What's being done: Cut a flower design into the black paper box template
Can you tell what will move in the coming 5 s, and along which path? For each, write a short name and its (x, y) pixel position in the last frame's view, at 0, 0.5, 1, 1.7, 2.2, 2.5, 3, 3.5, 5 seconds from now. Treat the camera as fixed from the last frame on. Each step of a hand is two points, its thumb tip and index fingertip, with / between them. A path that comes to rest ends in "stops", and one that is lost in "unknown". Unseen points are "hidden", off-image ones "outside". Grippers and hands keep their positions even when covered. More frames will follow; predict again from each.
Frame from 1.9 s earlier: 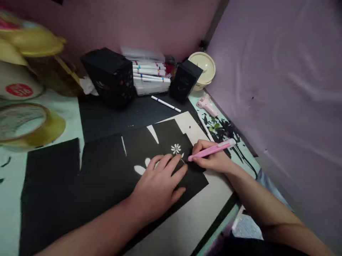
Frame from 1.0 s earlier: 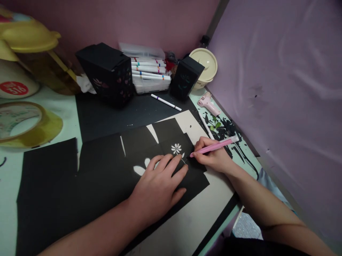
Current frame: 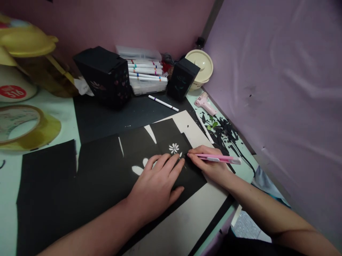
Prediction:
pink pen-style craft knife: (214, 158) (213, 167) (215, 163) (221, 162) (202, 175) (202, 176) (203, 174) (205, 173) (239, 149)
right hand: (190, 155)/(188, 155) (190, 157)/(189, 160) (191, 156)/(193, 160) (197, 153)/(195, 152) (187, 161)/(184, 152) (187, 161)/(183, 152) (186, 161)/(182, 152) (186, 162)/(182, 151) (227, 136)/(222, 131)

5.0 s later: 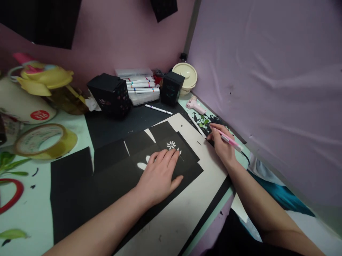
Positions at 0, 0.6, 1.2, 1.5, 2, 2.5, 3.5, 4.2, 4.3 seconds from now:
pink pen-style craft knife: (225, 138) (216, 149) (212, 156) (227, 152) (216, 134) (197, 144) (201, 161) stops
black paper box template: (122, 181) (122, 181) (122, 181) (135, 182) (122, 193) (128, 195) (113, 185) (110, 186) (110, 186)
left hand: (181, 174)/(179, 152) (180, 174)/(180, 154) (182, 175)/(182, 156) (175, 165)/(171, 151) (177, 190)/(171, 171) (185, 206)/(180, 183) (173, 199)/(173, 183) (174, 199)/(175, 175) (174, 199)/(175, 175)
right hand: (213, 129)/(209, 125) (204, 138)/(203, 136) (199, 146)/(197, 145) (211, 143)/(204, 138) (195, 144)/(189, 140) (179, 154)/(177, 159) (181, 163)/(184, 167) stops

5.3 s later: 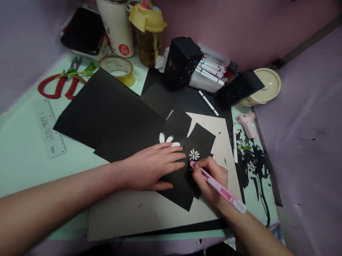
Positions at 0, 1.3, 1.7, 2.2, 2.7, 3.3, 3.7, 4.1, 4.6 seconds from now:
pink pen-style craft knife: (217, 186) (216, 193) (216, 193) (219, 194) (224, 192) (220, 182) (219, 182) (216, 186) (216, 191)
right hand: (195, 167)/(197, 172) (196, 171)/(194, 173) (196, 173)/(197, 181) (196, 171)/(198, 181) (201, 174)/(201, 181) (196, 166)/(198, 170) (195, 165)/(197, 169) (194, 168)/(196, 171) (194, 170)/(196, 174)

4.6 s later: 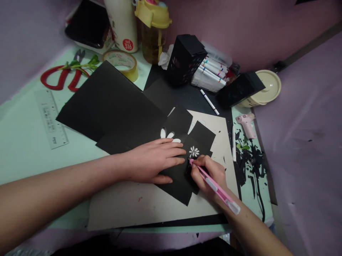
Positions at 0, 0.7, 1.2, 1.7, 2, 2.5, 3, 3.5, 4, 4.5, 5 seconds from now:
pink pen-style craft knife: (214, 186) (216, 193) (231, 172) (218, 147) (216, 149) (216, 150) (214, 148) (213, 143) (214, 144) (217, 155) (220, 165)
right hand: (194, 166)/(195, 169) (196, 169)/(197, 178) (204, 159)/(205, 155) (196, 152)/(194, 150) (195, 157)/(201, 156) (195, 159)/(201, 157) (194, 157)/(198, 154) (194, 154)/(198, 152) (192, 153)/(200, 153) (193, 156)/(192, 157) (195, 157)/(199, 164)

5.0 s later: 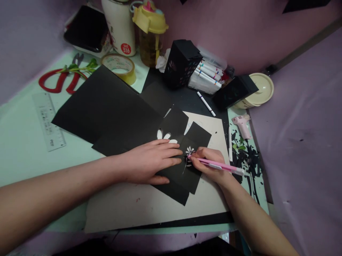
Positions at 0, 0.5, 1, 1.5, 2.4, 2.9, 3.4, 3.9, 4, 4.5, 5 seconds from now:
pink pen-style craft knife: (216, 165) (214, 176) (212, 184) (213, 188) (214, 181) (213, 177) (212, 180) (216, 184) (216, 183) (214, 176) (216, 170)
right hand: (192, 157)/(196, 164) (191, 162)/(188, 164) (191, 162)/(191, 169) (192, 163)/(194, 172) (193, 165)/(192, 164) (192, 164)/(191, 163) (191, 164)/(190, 164) (193, 166)/(195, 171) (193, 166)/(193, 169) (191, 163)/(191, 163) (192, 160)/(194, 164)

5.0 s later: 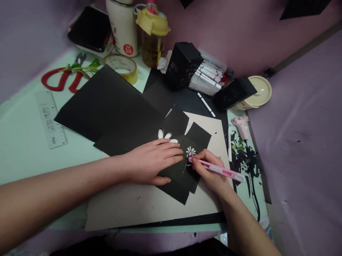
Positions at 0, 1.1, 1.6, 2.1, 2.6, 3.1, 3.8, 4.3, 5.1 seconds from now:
pink pen-style craft knife: (216, 169) (218, 171) (217, 175) (213, 178) (216, 180) (217, 172) (217, 161) (217, 162) (221, 157)
right hand: (193, 159)/(194, 164) (194, 162)/(196, 167) (194, 162)/(194, 164) (191, 163)/(190, 163) (193, 164)/(196, 169) (193, 162)/(194, 166) (192, 157)/(194, 160) (192, 156)/(194, 159) (196, 155)/(193, 155)

